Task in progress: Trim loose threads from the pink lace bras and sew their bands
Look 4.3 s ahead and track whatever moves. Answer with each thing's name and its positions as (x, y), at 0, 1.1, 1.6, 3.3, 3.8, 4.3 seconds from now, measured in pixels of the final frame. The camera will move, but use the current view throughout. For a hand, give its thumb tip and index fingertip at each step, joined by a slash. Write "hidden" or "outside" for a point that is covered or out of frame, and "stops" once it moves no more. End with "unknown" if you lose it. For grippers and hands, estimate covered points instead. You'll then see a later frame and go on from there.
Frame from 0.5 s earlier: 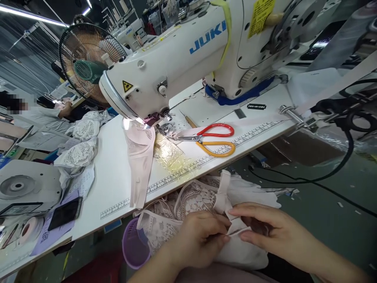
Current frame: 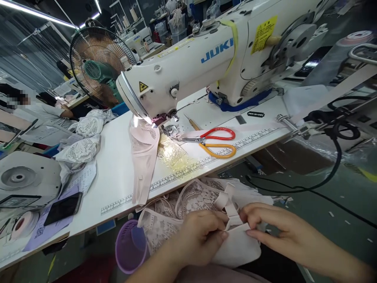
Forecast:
pink lace bra: (229, 245) (228, 236) (227, 236) (204, 242) (206, 240) (206, 238)
left hand: (227, 234)/(224, 242) (221, 227)/(228, 225) (228, 222)/(234, 220) (188, 258)/(184, 250) (189, 256)/(186, 245) (178, 239)/(180, 243)
right hand: (244, 227)/(253, 234) (239, 216)/(246, 226) (236, 219)/(242, 221) unknown

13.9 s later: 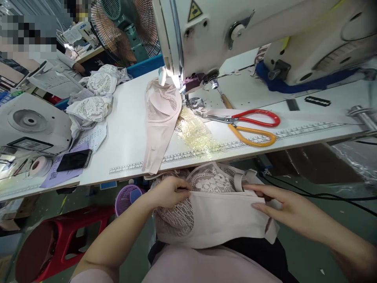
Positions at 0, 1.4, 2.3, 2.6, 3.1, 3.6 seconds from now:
right hand: (252, 202)/(241, 188) (244, 193)/(233, 192) (258, 195)/(243, 189) (266, 205)/(249, 198) (263, 194)/(243, 191) (266, 198)/(253, 203)

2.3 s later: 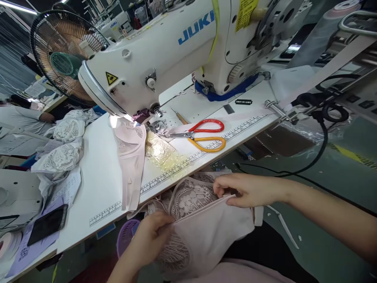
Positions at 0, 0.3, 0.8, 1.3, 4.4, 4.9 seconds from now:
pink lace bra: (199, 234) (202, 237) (203, 238) (202, 243) (134, 254) (131, 232)
left hand: (172, 225)/(178, 228) (172, 227)/(178, 230) (176, 223)/(178, 226) (177, 230)/(182, 229) (129, 226)/(135, 225) (129, 204)/(140, 195)
right hand: (230, 201)/(219, 198) (239, 210)/(224, 207) (234, 198)/(219, 200) (238, 202)/(230, 210) unknown

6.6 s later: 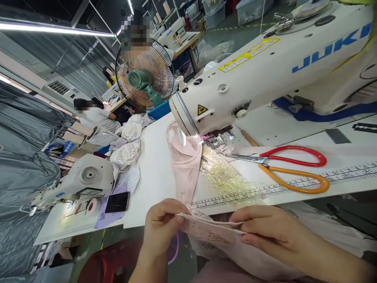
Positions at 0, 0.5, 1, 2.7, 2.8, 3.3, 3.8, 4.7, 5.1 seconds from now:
pink lace bra: (221, 242) (219, 240) (215, 244) (213, 226) (212, 225) (207, 218) (205, 205) (202, 199) (195, 202)
left hand: (182, 217)/(182, 217) (180, 222)/(180, 220) (178, 229)/(179, 225) (175, 191)/(175, 193) (170, 188)/(170, 189) (162, 178)/(160, 179) (172, 162)/(169, 163) (168, 163)/(166, 164) (162, 165)/(161, 166)
right hand: (238, 232)/(240, 246) (240, 230)/(255, 235) (234, 236)/(237, 252) (236, 219)/(226, 207) (240, 217)/(229, 206) (253, 210)/(253, 213) (252, 202)/(246, 197) (257, 190)/(248, 185) (258, 203)/(249, 206)

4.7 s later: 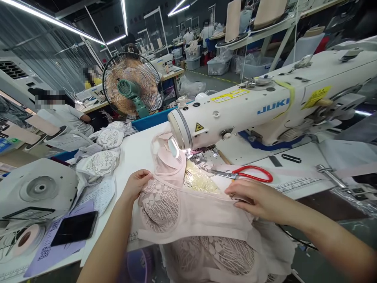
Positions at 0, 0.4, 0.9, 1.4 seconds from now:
pink lace bra: (188, 214) (182, 218) (181, 232) (184, 236)
left hand: (155, 175)/(151, 176) (149, 177)/(146, 178) (140, 188)/(138, 188) (138, 194)/(134, 194)
right hand: (235, 202)/(228, 198) (238, 215)/(230, 218) (243, 229)/(252, 239) (243, 231)/(258, 240)

